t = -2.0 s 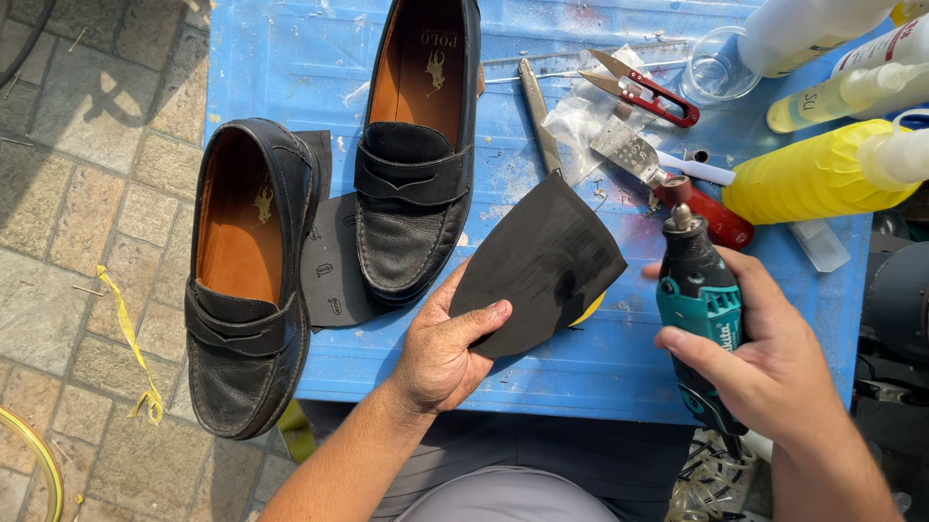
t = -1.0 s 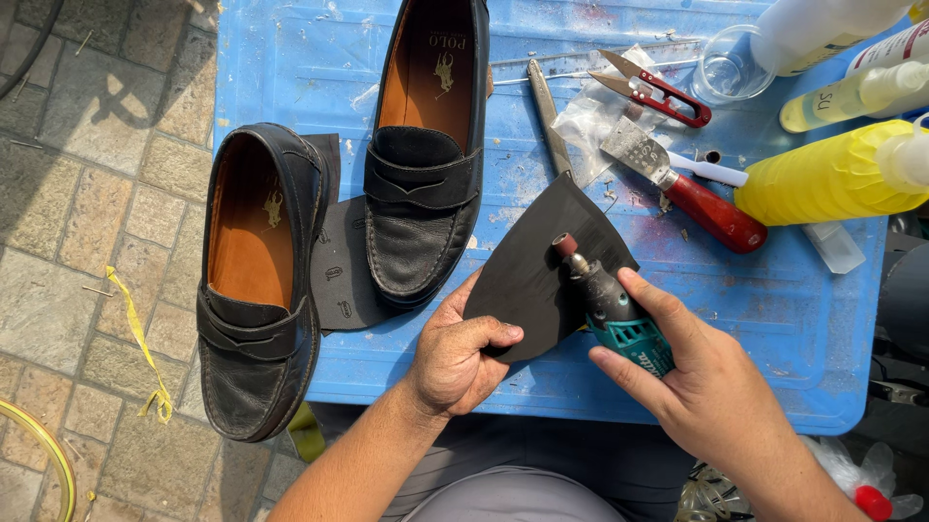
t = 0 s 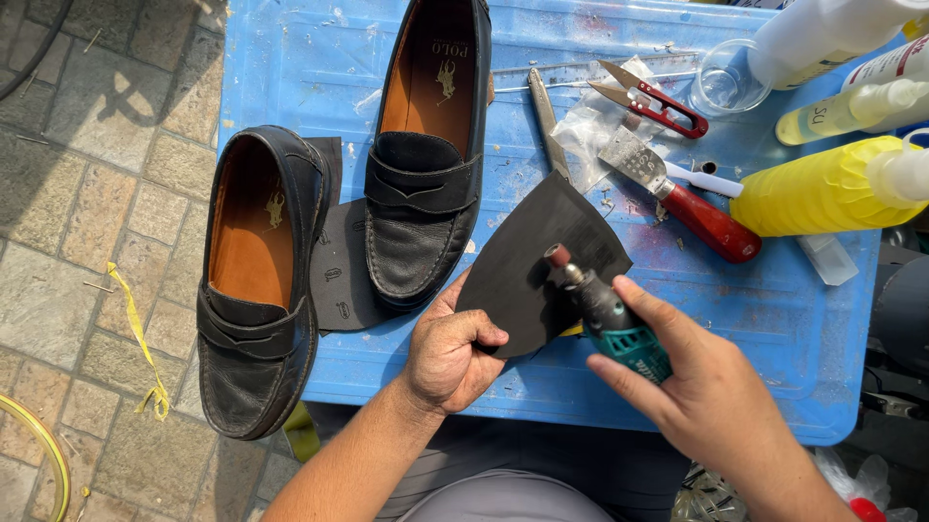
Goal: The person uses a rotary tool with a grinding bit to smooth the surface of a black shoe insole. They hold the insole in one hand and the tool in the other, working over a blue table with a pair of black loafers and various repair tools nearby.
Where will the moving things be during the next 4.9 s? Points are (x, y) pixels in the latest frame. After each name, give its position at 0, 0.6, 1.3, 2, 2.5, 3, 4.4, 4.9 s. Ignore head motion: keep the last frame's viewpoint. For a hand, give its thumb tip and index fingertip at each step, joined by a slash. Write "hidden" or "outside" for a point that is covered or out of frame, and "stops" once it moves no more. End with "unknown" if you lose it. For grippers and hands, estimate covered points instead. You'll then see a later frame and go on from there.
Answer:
black rubber sole piece: (541, 267) (542, 263) (536, 265) (540, 257) (542, 258) (536, 258) (513, 240) (509, 239)
teal and black rotary tool: (621, 335) (588, 360) (634, 322) (613, 342) (616, 334) (610, 357) (622, 358) (636, 342)
left hand: (494, 336)/(515, 261) (494, 334)/(511, 265) (484, 333)/(509, 259) (493, 330)/(517, 261) (492, 336)/(514, 262) (468, 331)/(505, 257) (500, 278)/(529, 247) (502, 286)/(522, 250)
right hand: (596, 369)/(621, 280) (570, 393)/(580, 299) (611, 355)/(636, 271) (586, 377)/(605, 283) (590, 368)/(613, 276) (588, 390)/(604, 298) (595, 387)/(620, 301) (605, 369)/(634, 290)

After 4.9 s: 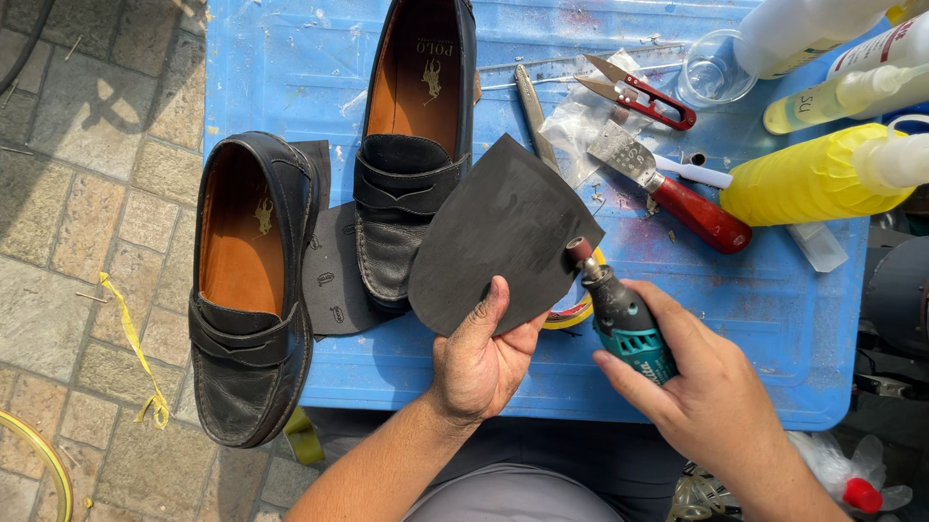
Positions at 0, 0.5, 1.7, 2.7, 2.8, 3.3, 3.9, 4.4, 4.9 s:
teal and black rotary tool: (631, 335) (626, 340) (620, 354) (610, 366) (632, 352) (609, 363) (616, 353) (619, 353) (605, 366)
left hand: (496, 284)/(516, 247) (498, 284)/(517, 249) (485, 283)/(511, 252) (482, 284)/(519, 259) (475, 286)/(503, 257) (477, 287)/(511, 257) (483, 290)/(519, 262) (481, 300)/(515, 272) (486, 284)/(522, 257)
right hand: (601, 363)/(628, 283) (598, 369)/(623, 287) (592, 381)/(616, 295) (585, 397)/(602, 305) (597, 378)/(624, 294) (581, 392)/(602, 307) (584, 384)/(607, 304) (587, 383)/(612, 303) (577, 394)/(600, 308)

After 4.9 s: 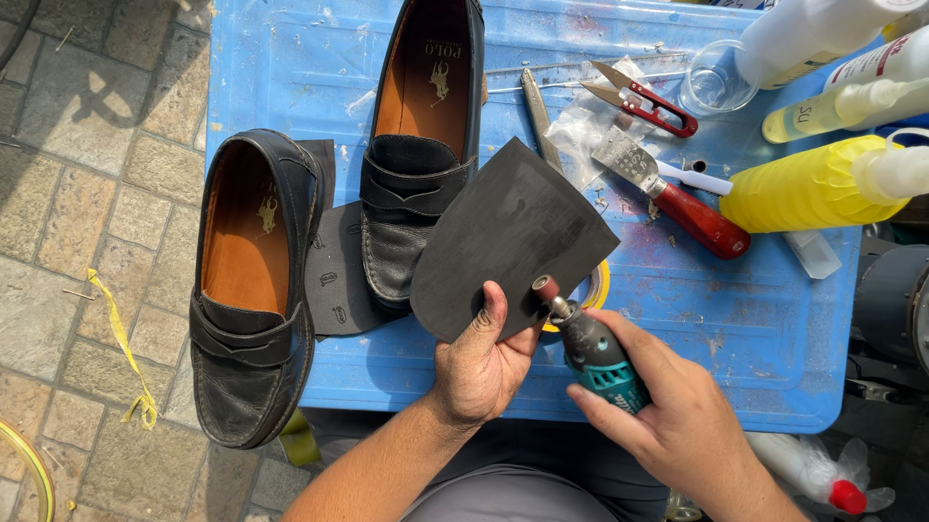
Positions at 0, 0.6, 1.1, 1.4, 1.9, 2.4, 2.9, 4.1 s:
teal and black rotary tool: (604, 368) (618, 358) (613, 373) (643, 357) (631, 371) (622, 367) (624, 367) (601, 379)
left hand: (488, 286)/(523, 260) (492, 304)/(515, 269) (497, 277)/(531, 270) (488, 285)/(511, 255) (487, 291)/(509, 262) (489, 294)/(510, 268) stops
right hand: (577, 396)/(599, 311) (588, 390)/(614, 307) (592, 406)/(599, 319) (624, 382)/(640, 293) (625, 389)/(630, 304) (612, 379)/(618, 303) (610, 381)/(618, 304) (588, 404)/(595, 322)

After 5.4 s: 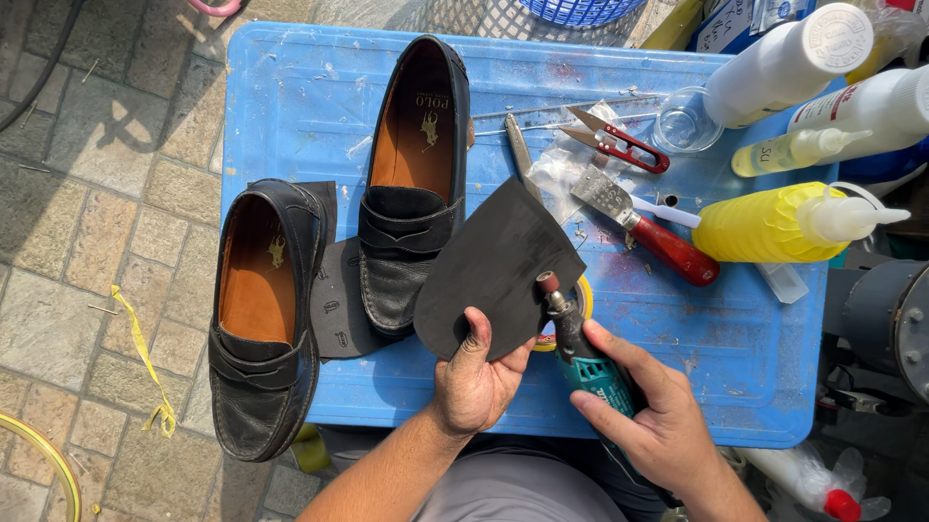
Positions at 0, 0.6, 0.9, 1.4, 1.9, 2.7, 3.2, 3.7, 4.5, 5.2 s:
black rubber sole piece: (498, 271) (502, 273) (503, 273) (497, 269) (518, 312) (519, 362) (507, 348) (505, 349) stops
teal and black rotary tool: (598, 384) (606, 377) (606, 378) (610, 386) (670, 386) (666, 357) (660, 336) (622, 336) (620, 339) (606, 364)
left hand: (469, 315)/(508, 280) (477, 319)/(515, 282) (476, 319)/(517, 287) (467, 309)/(506, 278) (488, 355)/(525, 327) (511, 297)/(559, 289) (500, 254)/(549, 272) (505, 260)/(551, 278) (500, 260)/(545, 280) (500, 261)/(536, 277)
right hand: (579, 402)/(592, 327) (583, 402)/(597, 325) (581, 406)/(595, 327) (593, 407)/(604, 329) (676, 424)/(634, 328) (669, 387)/(636, 296) (629, 375)/(641, 293) (595, 373)/(609, 296) (590, 374)/(601, 299) (580, 404)/(580, 324)

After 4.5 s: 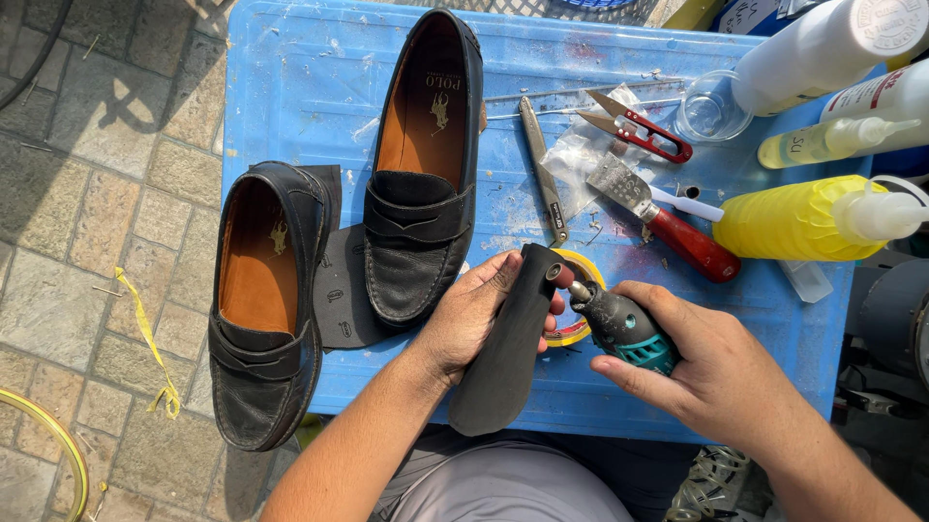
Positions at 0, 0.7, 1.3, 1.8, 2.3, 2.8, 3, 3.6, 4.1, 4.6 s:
black rubber sole piece: (507, 342) (504, 341) (517, 343) (526, 339) (524, 340) (518, 340) (513, 338) (519, 338) (522, 336) (529, 309)
teal and black rotary tool: (631, 335) (616, 360) (630, 407) (672, 328) (644, 340) (666, 320) (627, 363) (616, 391) (627, 377) (668, 317)
left hand: (510, 251)/(555, 272) (509, 251)/(545, 269) (512, 258)/(547, 273) (517, 256)/(546, 266) (513, 264)/(546, 278) (513, 256)/(553, 272) (511, 254)/(542, 273) (520, 258)/(546, 274) (520, 259)/(542, 280) (522, 231)/(556, 252)
right hand: (600, 370)/(613, 293) (588, 401)/(590, 319) (620, 457)/(612, 369) (647, 366)/(657, 282) (627, 376)/(632, 299) (634, 356)/(651, 277) (603, 400)/(605, 320) (601, 427)/(597, 349) (614, 414)/(604, 338) (638, 348)/(658, 273)

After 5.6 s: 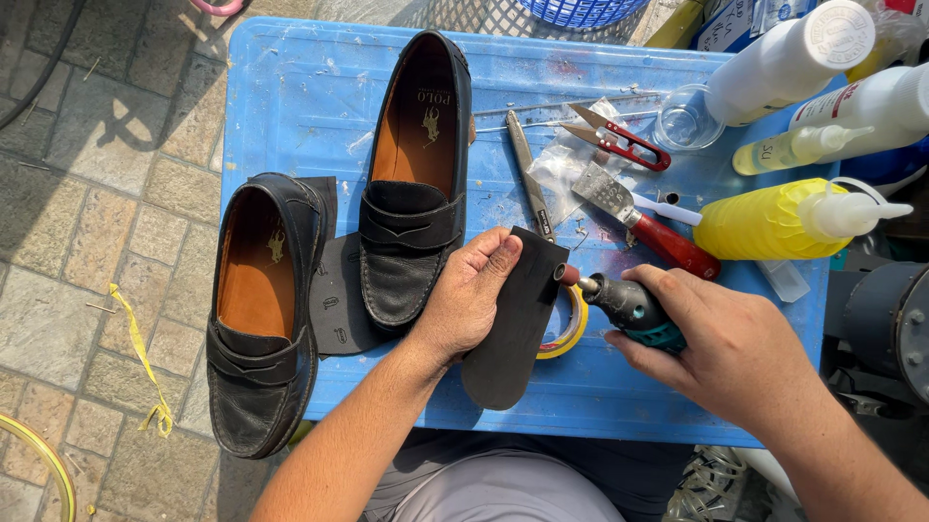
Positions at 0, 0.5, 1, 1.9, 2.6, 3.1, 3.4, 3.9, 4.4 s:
teal and black rotary tool: (639, 313) (642, 315) (643, 311) (638, 341) (622, 352) (606, 368) (617, 351) (624, 348) (609, 353)
left hand: (514, 239)/(547, 258) (514, 242)/(541, 260) (513, 244)/(543, 260) (526, 252)/(540, 264) (532, 252)/(537, 270) (528, 255)/(537, 260) stops
right hand: (616, 345)/(637, 275) (616, 348)/(636, 275) (621, 344)/(644, 273) (617, 374)/(622, 303) (604, 381)/(612, 305) (598, 402)/(595, 333) (601, 380)/(613, 308) (609, 378)/(618, 304) (597, 384)/(600, 315)

